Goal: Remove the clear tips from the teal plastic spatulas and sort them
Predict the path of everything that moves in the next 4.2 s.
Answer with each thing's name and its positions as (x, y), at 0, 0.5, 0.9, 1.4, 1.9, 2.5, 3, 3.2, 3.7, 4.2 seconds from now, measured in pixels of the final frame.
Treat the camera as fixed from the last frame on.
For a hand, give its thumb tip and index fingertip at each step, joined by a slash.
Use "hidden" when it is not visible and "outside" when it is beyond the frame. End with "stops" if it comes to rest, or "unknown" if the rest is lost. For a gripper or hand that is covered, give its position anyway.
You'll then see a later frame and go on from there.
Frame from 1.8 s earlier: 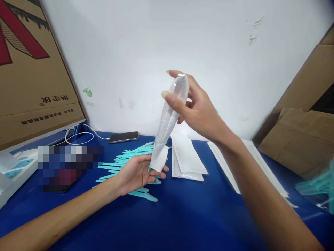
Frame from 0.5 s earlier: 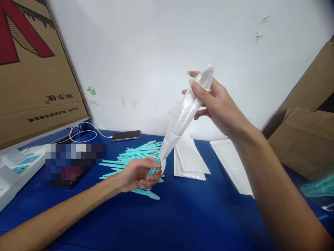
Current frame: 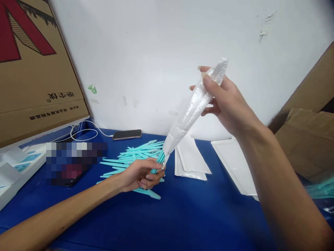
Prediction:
white bubble mailer: (194, 110) (202, 103) (213, 98) (199, 104) (237, 89) (288, 125) (264, 158) (273, 164) stops
white bubble mailer: (192, 155) (192, 155) (192, 155) (192, 155) (192, 155) (192, 155) (192, 155) (192, 155) (188, 149) (193, 143)
bunch of teal spatulas: (158, 162) (160, 157) (161, 154) (154, 153) (157, 145) (156, 143) (152, 141) (144, 140) hidden hidden
left hand: (165, 167)/(155, 174) (165, 159)/(157, 172) (163, 157)/(155, 172) (158, 152)/(151, 168) (156, 149)/(149, 164) (155, 147)/(149, 162) (151, 145)/(145, 146) (143, 144)/(136, 140) (142, 146)/(136, 146) (144, 146)/(137, 147)
right hand: (205, 75)/(198, 70) (211, 72)/(208, 64) (226, 67)/(221, 61) (215, 78)/(210, 71) (254, 71)/(259, 53) (319, 122)/outside (283, 149)/(283, 150) (220, 139)/(217, 139) (183, 156)/(186, 144) (197, 149)/(194, 138)

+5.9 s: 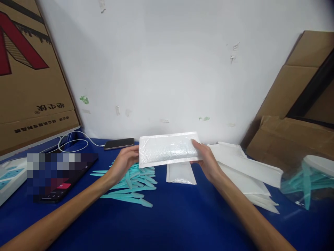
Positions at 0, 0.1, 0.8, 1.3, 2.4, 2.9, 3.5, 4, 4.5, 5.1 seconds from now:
white bubble mailer: (169, 149) (169, 148) (147, 139) (157, 130) (161, 120) (171, 112) (213, 93) (243, 101) (247, 169) (247, 169)
white bubble mailer: (180, 171) (180, 171) (180, 171) (180, 171) (180, 171) (180, 171) (180, 171) (180, 171) (180, 171) (175, 162)
bunch of teal spatulas: hidden hidden hidden (146, 171) (144, 168) (147, 165) (152, 154) (145, 146) (139, 146) (129, 148)
left hand: (141, 152)/(149, 147) (141, 149)/(150, 146) (147, 156)/(155, 156) (149, 157)/(161, 170) (149, 161)/(145, 175) (150, 162)/(147, 175) (151, 162)/(143, 173) (145, 151)/(137, 164) (133, 143)/(128, 155) (124, 146)/(122, 153)

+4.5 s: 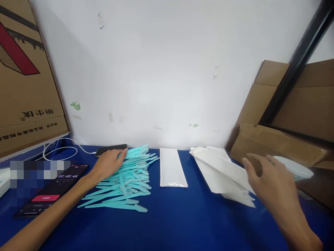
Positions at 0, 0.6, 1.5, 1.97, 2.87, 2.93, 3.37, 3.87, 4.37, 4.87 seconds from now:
white bubble mailer: (172, 167) (169, 167) (176, 166) (163, 156) (162, 155) (162, 155) (159, 158) (157, 157) (158, 160) (161, 157)
bunch of teal spatulas: (134, 153) (123, 155) hidden hidden hidden hidden hidden hidden hidden hidden
left hand: (128, 151)/(122, 162) (118, 153)/(115, 160) (134, 158)/(132, 140) (141, 159)/(139, 162) (138, 162)/(138, 149) (137, 163)/(138, 150) (132, 154)/(140, 152) (129, 151)/(129, 149) (129, 152)/(139, 148) (134, 157)/(144, 157)
right hand: (243, 161)/(245, 156) (166, 171)/(169, 162) (181, 162)/(177, 153) unknown

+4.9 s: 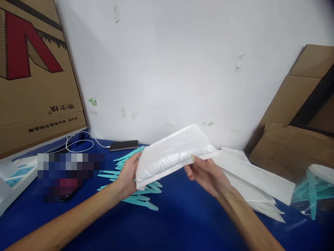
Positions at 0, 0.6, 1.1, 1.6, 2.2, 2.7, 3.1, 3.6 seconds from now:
white bubble mailer: (175, 155) (170, 142) (183, 130) (196, 122) (222, 119) (250, 158) (241, 162) (238, 164)
bunch of teal spatulas: hidden (145, 190) (151, 177) (155, 167) (157, 159) (152, 154) stops
stack of white bubble mailers: (250, 190) (250, 190) (250, 190) (250, 190) (250, 190) (250, 190) (250, 190) (242, 182)
left hand: (147, 153)/(156, 153) (158, 164)/(174, 185) (159, 169)/(162, 191) (158, 162)/(155, 180) (157, 160)/(148, 176) (152, 154)/(147, 171) stops
right hand: (191, 157)/(185, 157) (163, 131)/(167, 114) (180, 117)/(179, 105) (194, 109)/(189, 103) (221, 113)/(221, 113) (273, 160)/(300, 160) (249, 156)/(250, 148) (232, 168)/(234, 152)

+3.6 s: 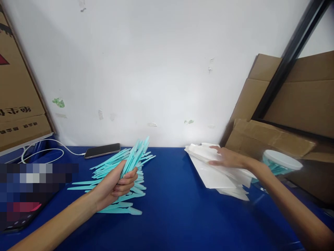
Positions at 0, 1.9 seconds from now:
right hand: (209, 161)/(211, 147) (194, 164)/(203, 150)

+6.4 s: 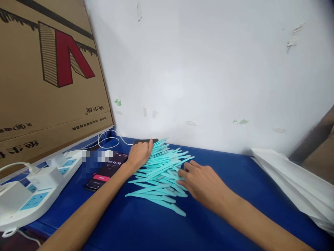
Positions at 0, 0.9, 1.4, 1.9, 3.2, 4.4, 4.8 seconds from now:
pile of teal spatulas: (160, 176) (164, 181) (173, 193) (175, 191) (175, 189) (181, 186) (183, 185)
left hand: (153, 141)/(147, 153) (165, 151)/(160, 160) (174, 154)/(172, 162) (168, 154)/(170, 153) (155, 145)/(159, 149) (173, 159)/(176, 155) (172, 157)/(175, 154)
right hand: (180, 182)/(182, 179) (172, 154)/(168, 148) (183, 159)/(182, 159) (187, 157)/(185, 158) (178, 213)/(169, 195) (196, 218)/(185, 201) (215, 178)/(205, 172)

